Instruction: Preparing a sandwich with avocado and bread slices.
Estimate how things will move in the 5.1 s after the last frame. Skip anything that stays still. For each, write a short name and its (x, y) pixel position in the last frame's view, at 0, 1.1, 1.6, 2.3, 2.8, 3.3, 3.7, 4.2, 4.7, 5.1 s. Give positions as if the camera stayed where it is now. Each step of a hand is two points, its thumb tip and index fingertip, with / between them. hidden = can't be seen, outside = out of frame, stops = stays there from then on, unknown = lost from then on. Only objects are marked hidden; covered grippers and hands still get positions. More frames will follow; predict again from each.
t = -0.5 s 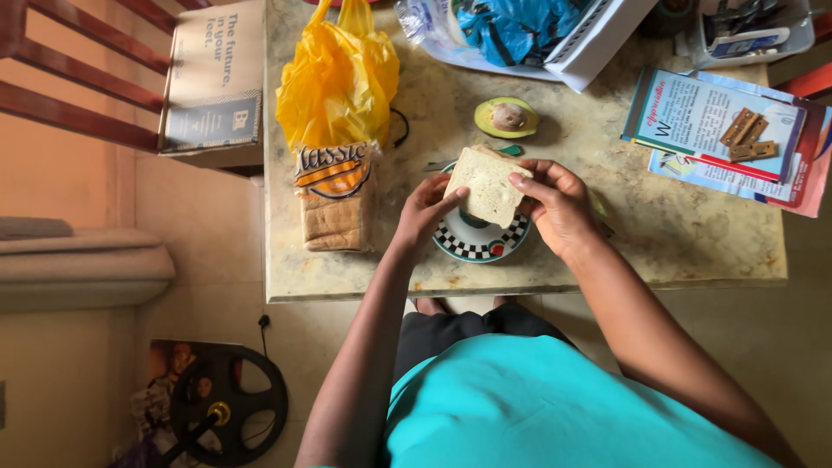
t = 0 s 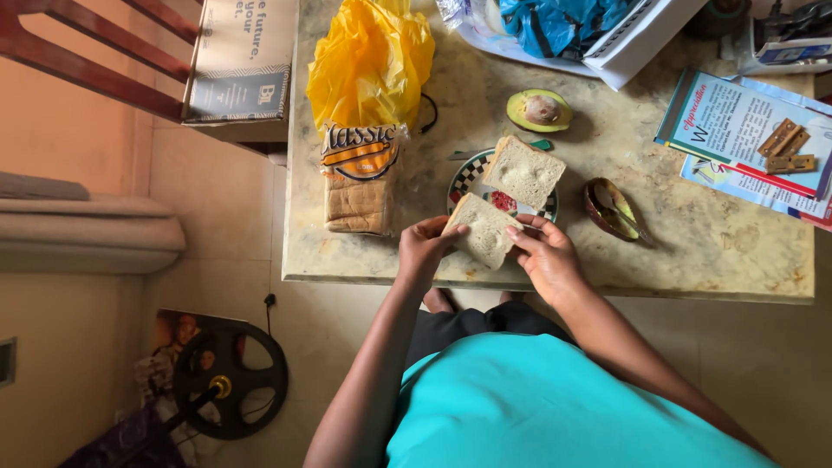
green-handled knife: (478, 152) (478, 152) (513, 158) (562, 166) (600, 160) (622, 228) (659, 224) stops
square bread slice: (484, 231) (478, 228) (478, 228) (478, 228) (478, 228) (478, 228) (478, 228) (474, 219) (477, 204) (496, 214)
left hand: (463, 228)/(462, 221) (455, 161)/(442, 146) (440, 192)/(427, 179) (467, 173)/(448, 155) (461, 184)/(444, 164) (492, 170)/(475, 149) (460, 188)/(445, 168) (456, 212)/(432, 210) (461, 192)/(439, 166) (496, 184)/(479, 154)
right hand: (515, 231)/(519, 218) (577, 164)/(572, 150) (556, 169)/(541, 154) (571, 174)/(565, 155) (632, 180)/(631, 162) (650, 248)/(642, 232) (623, 203)/(628, 188) (532, 202)/(539, 206) (527, 218)/(526, 222) (542, 168)/(557, 149)

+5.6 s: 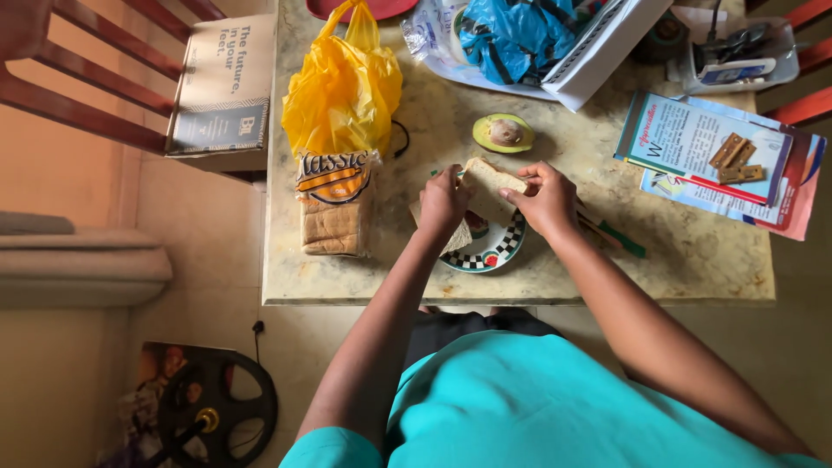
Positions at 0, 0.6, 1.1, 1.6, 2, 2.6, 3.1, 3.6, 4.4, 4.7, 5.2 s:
dimpled bread slice: (495, 182) (502, 230) (495, 259) (493, 255) (486, 259) (505, 291) stops
left hand: (472, 190)/(460, 168) (479, 237)/(473, 229) (477, 274)/(457, 270) (480, 268)/(460, 268) (478, 262)/(462, 264) (506, 212)/(475, 188) (439, 224)/(426, 199) (410, 237)/(407, 207) (425, 229)/(419, 202) (441, 225)/(431, 197) (456, 220)/(439, 193)
right hand: (502, 194)/(522, 175) (524, 214)/(517, 202) (503, 235)/(516, 220) (494, 223)/(503, 200) (479, 216)/(486, 194) (495, 209)/(465, 200) (542, 196)/(503, 180) (560, 200)/(517, 172) (549, 192)/(505, 170) (557, 187)/(513, 166) (570, 183)/(523, 163)

